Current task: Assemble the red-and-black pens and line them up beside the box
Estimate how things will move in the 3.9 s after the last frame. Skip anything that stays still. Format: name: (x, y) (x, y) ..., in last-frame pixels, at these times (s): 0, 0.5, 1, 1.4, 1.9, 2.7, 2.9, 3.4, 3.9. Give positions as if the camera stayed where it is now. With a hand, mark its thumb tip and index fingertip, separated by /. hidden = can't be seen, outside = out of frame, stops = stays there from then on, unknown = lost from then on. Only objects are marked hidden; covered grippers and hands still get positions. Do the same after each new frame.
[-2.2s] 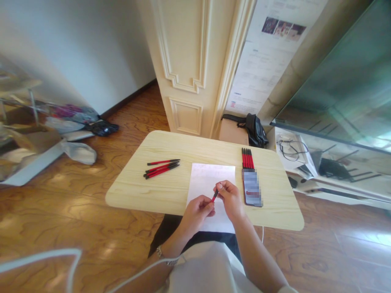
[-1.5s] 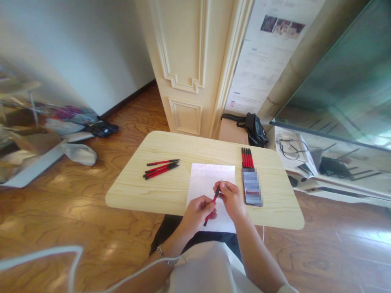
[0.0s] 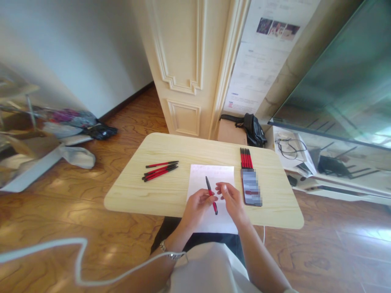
red-and-black pen: (211, 195) (220, 191) (236, 188) (236, 189) (237, 183) (230, 180) (229, 180) (233, 179) (234, 183)
left hand: (215, 197)/(214, 196) (217, 199)/(216, 190) (208, 201)/(206, 194) (208, 202)/(207, 196) (210, 189)/(212, 184) (209, 187)/(211, 179) (209, 187)/(211, 179) (209, 187)/(211, 179) (207, 189)/(209, 182)
right hand: (224, 187)/(218, 186) (236, 184)/(230, 186) (249, 174)/(243, 182) (251, 173)/(244, 181) (251, 168)/(241, 175) (222, 176)/(221, 178) (221, 177)/(220, 179) (225, 175)/(224, 178) (235, 175)/(230, 175)

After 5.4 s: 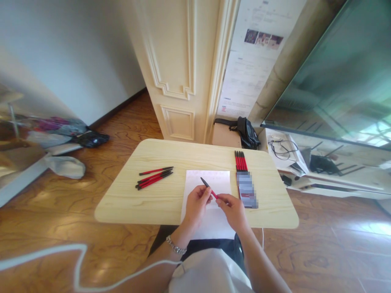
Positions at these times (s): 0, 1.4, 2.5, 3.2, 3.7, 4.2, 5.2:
red-and-black pen: (211, 191) (247, 162) stops
red-and-black pen (barrel): (155, 181) (155, 181) (155, 181) (159, 187) (204, 197) (206, 199) (212, 202)
left hand: (211, 189)/(211, 191) (205, 198)/(208, 195) (148, 187)/(148, 184) (158, 195)/(157, 194) (203, 204)/(204, 204) (208, 207)/(204, 208) (197, 203)/(197, 205)
right hand: (218, 201)/(216, 198) (249, 166)/(248, 166) (215, 202)/(213, 197) (214, 202)/(212, 196) (213, 201)/(212, 195) (213, 202)/(212, 195) (207, 183)/(210, 189)

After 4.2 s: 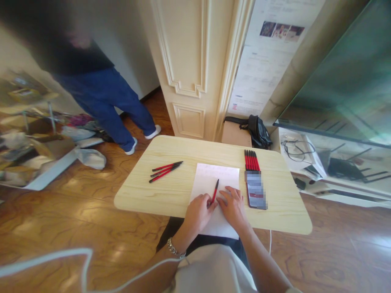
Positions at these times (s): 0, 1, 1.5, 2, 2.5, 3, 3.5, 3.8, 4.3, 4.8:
red-and-black pen (barrel): (214, 195) (220, 199) (213, 200) (212, 205) (213, 205) (212, 206) (212, 206) (212, 206) (212, 206) (209, 212)
left hand: (216, 203)/(212, 204) (205, 198)/(205, 200) (217, 197)/(217, 199) (215, 196)/(217, 208) (216, 197)/(220, 204) (215, 197)/(220, 199) (216, 198)/(220, 198) (216, 198)/(220, 198) (215, 199)/(219, 197) (213, 202)/(216, 199)
right hand: (220, 198)/(220, 192) (215, 180)/(219, 186) (219, 182)/(214, 180) (220, 181)/(211, 184) (222, 181)/(215, 182) (218, 183)/(215, 183) (217, 184)/(215, 185) (217, 185)/(215, 184) (218, 185)/(215, 182) (224, 174)/(222, 173)

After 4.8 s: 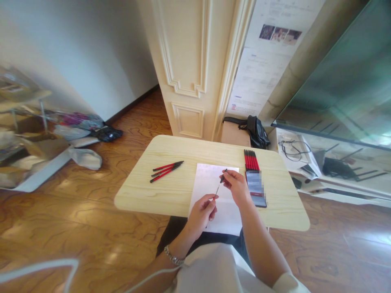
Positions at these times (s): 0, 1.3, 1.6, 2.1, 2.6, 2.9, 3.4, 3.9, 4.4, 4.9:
black pen tip section: (224, 176) (207, 186) stops
thin pen ink refill: (218, 190) (210, 192) (212, 191) (215, 190) (218, 189) (219, 186) (214, 191) (216, 188) stops
left hand: (216, 200)/(218, 198) (211, 201)/(212, 198) (207, 199)/(209, 197) (208, 200)/(210, 197) (215, 203)/(217, 201) (213, 203)/(215, 202) (211, 202)/(213, 196) (217, 199)/(213, 200) (219, 202)/(214, 202) (214, 201)/(211, 201)
right hand: (226, 173)/(223, 172) (218, 179)/(216, 184) (215, 187)/(215, 192) (214, 185)/(215, 190) (219, 186)/(217, 190) (218, 182)/(218, 184) (215, 185)/(215, 187) (216, 194)/(212, 199) (219, 193)/(215, 193) (222, 186)/(218, 184)

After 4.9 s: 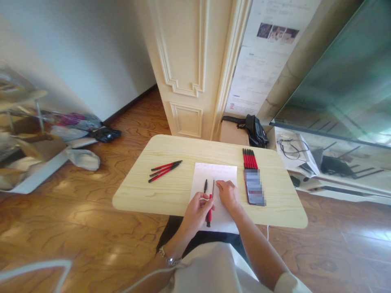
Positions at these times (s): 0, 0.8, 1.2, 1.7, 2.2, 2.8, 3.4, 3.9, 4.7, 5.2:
red-and-black pen (barrel): (210, 211) (213, 199) (224, 187) (223, 187) (224, 187) (224, 189) (226, 189) (225, 191) (206, 196) (209, 198)
left hand: (213, 199)/(209, 200) (214, 193)/(214, 191) (210, 196)/(210, 193) (207, 197)/(207, 197) (203, 202)/(203, 201) (204, 201)/(205, 200) (212, 200)/(213, 199) (213, 198)/(214, 196) (210, 197)/(212, 194) (213, 198)/(216, 194)
right hand: (220, 185)/(216, 183) (215, 201)/(215, 202) (225, 187)/(225, 187) (228, 186)/(227, 189) (235, 195)/(231, 196) (223, 179)/(227, 182) (226, 178)/(228, 181) (224, 179)/(223, 183) (222, 185)/(218, 186) (220, 187)/(215, 186)

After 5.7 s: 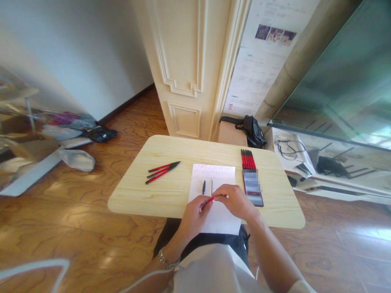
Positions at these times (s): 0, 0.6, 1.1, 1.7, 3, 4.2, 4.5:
red-and-black pen (barrel): (207, 202) (203, 201) (202, 201) (206, 202) (193, 200) stops
thin pen ink refill: (212, 187) (212, 189) (217, 182) (215, 188) (200, 186) stops
left hand: (212, 203)/(215, 201) (207, 203)/(210, 197) (206, 201)/(208, 196) (210, 202)/(213, 197) (199, 202)/(200, 197) stops
right hand: (217, 196)/(212, 198) (211, 183)/(215, 186) (217, 182)/(215, 179) (219, 181)/(218, 179) (208, 184)/(205, 183) (213, 187)/(209, 185) (215, 184)/(211, 185)

